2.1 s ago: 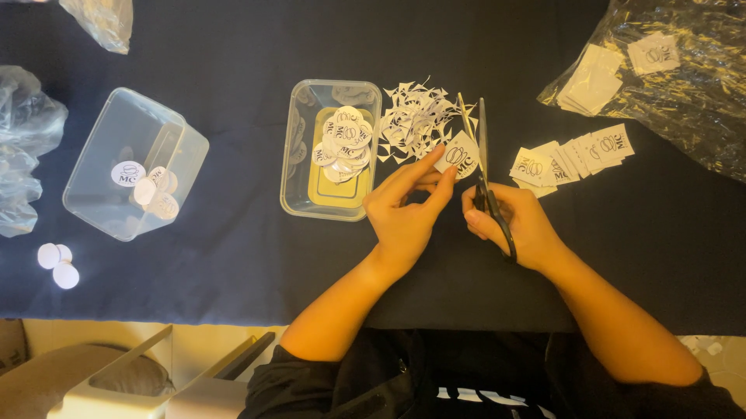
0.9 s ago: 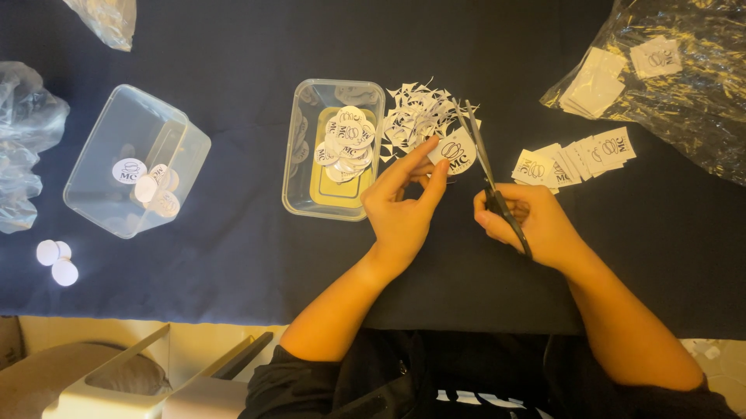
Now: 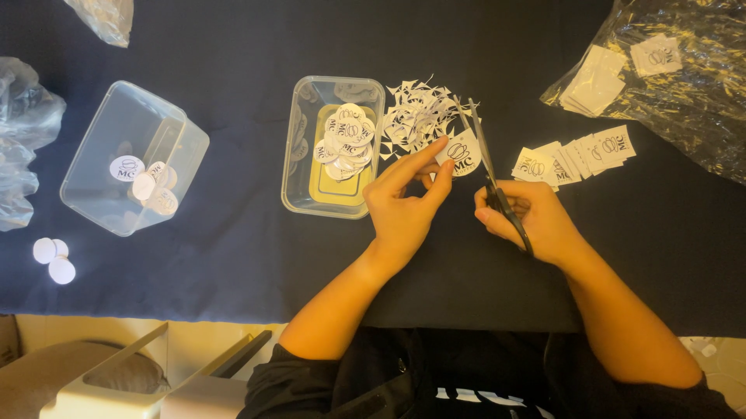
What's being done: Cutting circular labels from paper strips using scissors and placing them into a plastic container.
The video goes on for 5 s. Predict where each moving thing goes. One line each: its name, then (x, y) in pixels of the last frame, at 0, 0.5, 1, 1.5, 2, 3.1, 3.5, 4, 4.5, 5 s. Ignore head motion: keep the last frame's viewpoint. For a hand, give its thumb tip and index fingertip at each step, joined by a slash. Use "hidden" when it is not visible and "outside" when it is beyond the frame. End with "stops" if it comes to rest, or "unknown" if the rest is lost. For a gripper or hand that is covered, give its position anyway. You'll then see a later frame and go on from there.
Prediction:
left hand: (450, 164)/(440, 137) (450, 164)/(440, 137) (443, 160)/(425, 129) (449, 163)/(441, 137) (446, 162)/(438, 136) (453, 164)/(442, 138) (457, 165)/(443, 140) (462, 171)/(448, 146) (463, 171)/(449, 148) (457, 168)/(444, 145)
right hand: (476, 213)/(474, 208) (476, 212)/(475, 209) (478, 213)/(479, 213) (478, 214)/(477, 209) (476, 214)/(477, 212) (465, 213)/(465, 216) (457, 218)/(455, 219) (461, 214)/(458, 217) (463, 212)/(461, 218) (467, 209)/(469, 215)

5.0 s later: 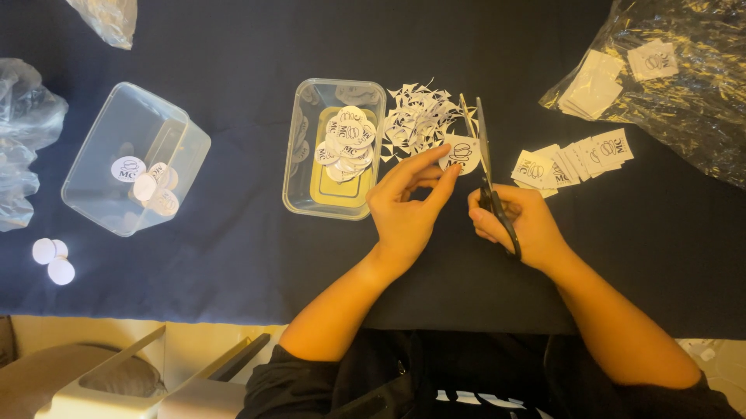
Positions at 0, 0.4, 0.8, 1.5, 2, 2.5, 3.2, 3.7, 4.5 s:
left hand: (457, 169)/(444, 147) (452, 168)/(436, 141) (456, 168)/(444, 141) (456, 170)/(444, 144) (457, 170)/(445, 145) (454, 169)/(444, 145) (446, 165)/(437, 142) (450, 167)/(445, 146) (450, 163)/(431, 131)

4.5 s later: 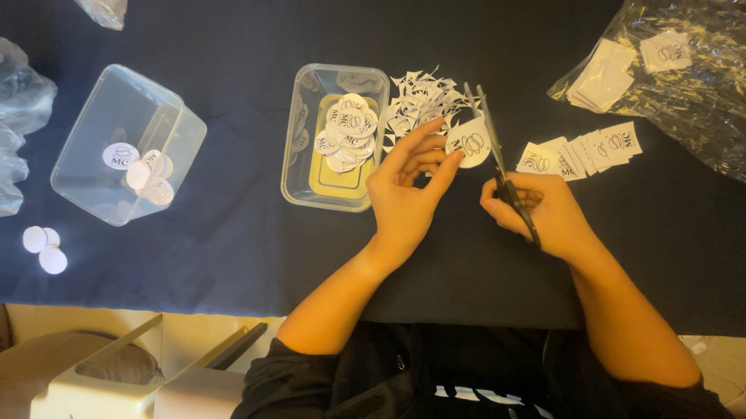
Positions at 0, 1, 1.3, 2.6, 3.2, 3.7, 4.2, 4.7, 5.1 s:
left hand: (457, 154)/(438, 121) (461, 154)/(453, 132) (458, 152)/(452, 131) (459, 158)/(448, 131) (464, 161)/(458, 131) (455, 153)/(441, 129) (463, 157)/(452, 136) (460, 154)/(451, 134) (463, 154)/(460, 134)

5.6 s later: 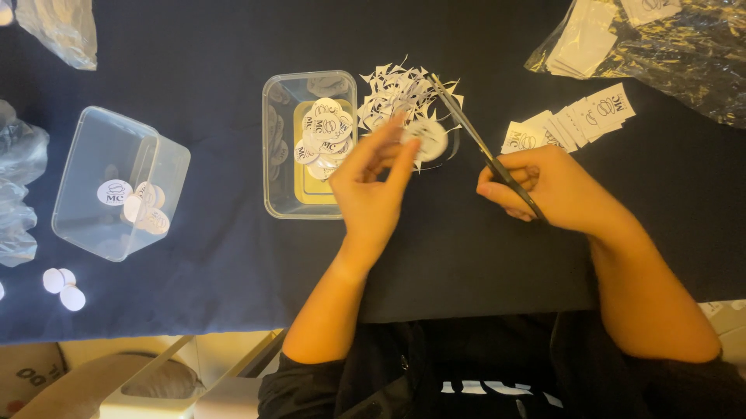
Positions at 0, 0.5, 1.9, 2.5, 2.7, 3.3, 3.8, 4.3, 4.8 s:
black-handled scissors: (488, 154) (521, 128) (537, 119) (531, 130) (480, 137) (478, 152) (463, 173) stops
white MC paper label: (425, 140) (332, 115) (321, 134) stops
white MC paper label: (522, 140) (522, 140) (476, 163) (456, 140) (427, 126) (443, 135) (430, 139) (436, 145) (438, 145)
left hand: (414, 142)/(402, 117) (322, 123)/(329, 112) (466, 171)/(463, 153) (445, 153)/(448, 141) (416, 144)/(425, 124) (445, 151)/(441, 137) (437, 155)/(420, 147) (444, 163)/(428, 145) (444, 163)/(428, 145)
right hand: (480, 191)/(480, 196) (519, 183)/(528, 154) (491, 153)/(521, 135) (474, 163)/(498, 140) (457, 192)/(457, 148) (454, 196)/(451, 180) (441, 216)/(445, 198) (445, 212)/(453, 200) (442, 203)/(448, 204)

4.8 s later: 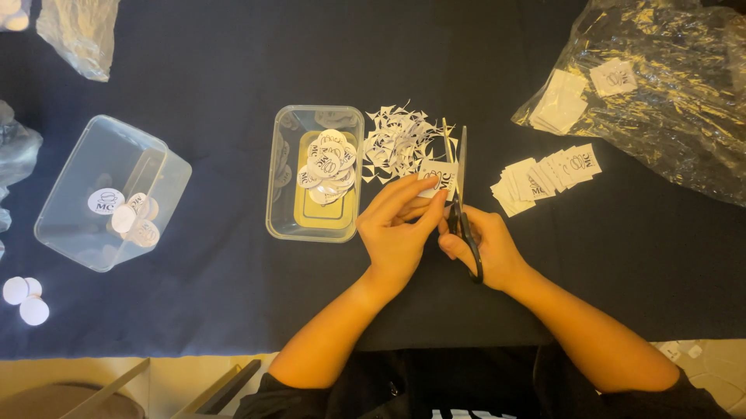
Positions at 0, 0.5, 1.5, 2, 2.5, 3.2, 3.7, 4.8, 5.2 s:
black-handled scissors: (458, 204) (462, 201) (475, 201) (474, 202) (468, 199) (473, 204) (475, 201) stops
left hand: (441, 196)/(428, 179) (439, 193)/(426, 173) (439, 196)/(432, 172) (437, 192)/(431, 168) (439, 192)/(435, 169) (439, 193)/(435, 170) (437, 192)/(433, 169) (433, 187)/(432, 168) (422, 182)/(416, 169)
right hand: (436, 234)/(441, 235) (440, 234)/(447, 238) (453, 230)/(458, 230) (457, 230)/(464, 231) (450, 229)/(454, 227) (451, 230)/(453, 230) (456, 230)/(460, 232) stops

